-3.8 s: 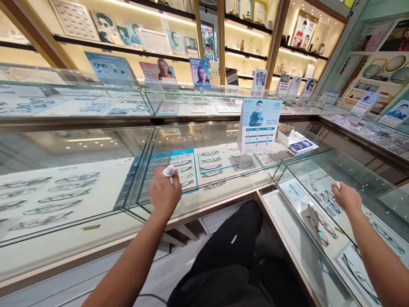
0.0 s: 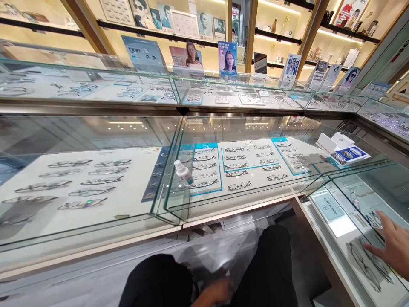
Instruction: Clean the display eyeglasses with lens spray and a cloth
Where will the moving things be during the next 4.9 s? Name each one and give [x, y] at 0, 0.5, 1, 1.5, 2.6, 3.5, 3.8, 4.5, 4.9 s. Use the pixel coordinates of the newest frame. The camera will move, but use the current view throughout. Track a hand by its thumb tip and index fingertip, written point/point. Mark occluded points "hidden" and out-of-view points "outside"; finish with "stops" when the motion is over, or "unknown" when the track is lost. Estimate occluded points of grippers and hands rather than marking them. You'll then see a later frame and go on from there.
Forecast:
beige cleaning cloth: hidden [354, 188] [360, 193] hidden [314, 156] [291, 161] stops
display case drawer: [240, 209] [240, 209] [240, 209] [240, 209] [241, 211] [237, 211] [234, 213] [235, 212] [236, 219]
right hand: [362, 235]/[370, 213] [342, 179]/[347, 182] [346, 184]/[349, 190] [340, 177]/[339, 184] [312, 159]/[309, 154] [289, 202]/[288, 199] [309, 225]/[307, 222] [315, 224]/[312, 222] [319, 221]/[316, 218]

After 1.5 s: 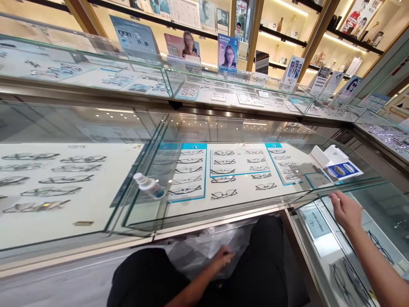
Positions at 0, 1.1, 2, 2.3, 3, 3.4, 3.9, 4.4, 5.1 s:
beige cleaning cloth: hidden [306, 168] [283, 171] [283, 171] [283, 171] [283, 171] [283, 171] [270, 170] [180, 191]
display case drawer: [220, 222] [224, 221] [220, 220] [217, 222] [219, 221] [219, 228] [220, 234] [225, 242] [225, 242]
left hand: [235, 249]/[229, 247] [215, 213]/[216, 219] [211, 217]/[211, 220] [211, 217]/[212, 219] [212, 219]/[212, 222] [211, 227]/[211, 232] [212, 242]/[213, 245] outside [220, 213]/[221, 194]
right hand: [330, 193]/[329, 199] [304, 171]/[301, 165] [275, 216]/[275, 212] [295, 240]/[294, 235] [302, 238]/[299, 235] [305, 236]/[303, 233] [303, 194]/[299, 185] [269, 171]/[266, 165] [262, 218]/[264, 217]

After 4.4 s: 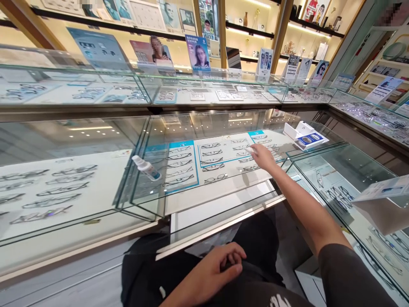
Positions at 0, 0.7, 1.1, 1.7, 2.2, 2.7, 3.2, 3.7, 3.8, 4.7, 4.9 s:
beige cleaning cloth: [252, 150] [173, 170] stops
left hand: [241, 268]/[242, 257] [213, 191]/[212, 176] [210, 178]/[213, 171] [209, 179]/[211, 174] stops
right hand: [252, 152]/[249, 148] [252, 192]/[255, 193] [251, 168]/[248, 167] [263, 151]/[262, 150] [270, 158]/[274, 154] [274, 153]/[277, 150] [272, 155]/[275, 150] [273, 155]/[275, 153] [275, 153]/[277, 151] [273, 154]/[274, 153] [270, 156]/[273, 154]

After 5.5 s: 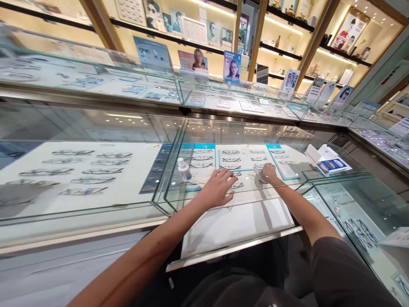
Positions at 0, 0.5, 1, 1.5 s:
bunch of pinkish thin-framed eyeglasses: [261, 174] [237, 217] [251, 164] [253, 163]
left hand: [232, 191]/[234, 183] [200, 176]/[199, 171] [152, 162]/[143, 160] [152, 163]/[143, 161]
right hand: [258, 174]/[261, 169] [239, 211]/[235, 205] [253, 163]/[252, 165] [256, 162]/[254, 162]

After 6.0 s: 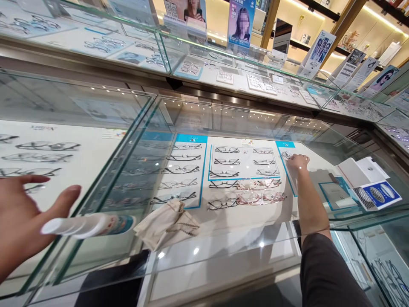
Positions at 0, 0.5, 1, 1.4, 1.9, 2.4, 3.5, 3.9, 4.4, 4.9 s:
bunch of dark thin-framed eyeglasses: [291, 159] [293, 165] [237, 188] outside hidden [253, 150] [253, 152] [252, 151] [253, 148] [251, 152]
right hand: [289, 160]/[290, 161] [289, 161]/[289, 164] [233, 184]/[235, 177] [215, 276]/[219, 273] [260, 185]/[263, 186] [259, 144]/[259, 145] [262, 156]/[261, 155] [262, 153]/[262, 155] [263, 144]/[262, 151] [252, 151]/[257, 140]

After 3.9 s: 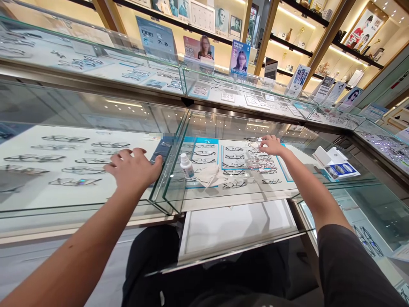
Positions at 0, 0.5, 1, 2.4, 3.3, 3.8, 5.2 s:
bunch of pinkish thin-framed eyeglasses: [261, 165] [261, 165] [261, 165] [258, 158] [260, 155] [257, 152] [258, 149]
left hand: [157, 155]/[139, 153] [158, 155]/[140, 153] [157, 156]/[140, 153] [157, 155]/[139, 154] [157, 155]/[138, 154] [158, 153]/[139, 153] [157, 172]/[158, 171]
right hand: [260, 149]/[260, 151] [260, 142]/[260, 148] [253, 144]/[256, 139] [260, 163]/[259, 158] [264, 158]/[265, 152] [257, 155]/[260, 154] [274, 185]/[270, 180]

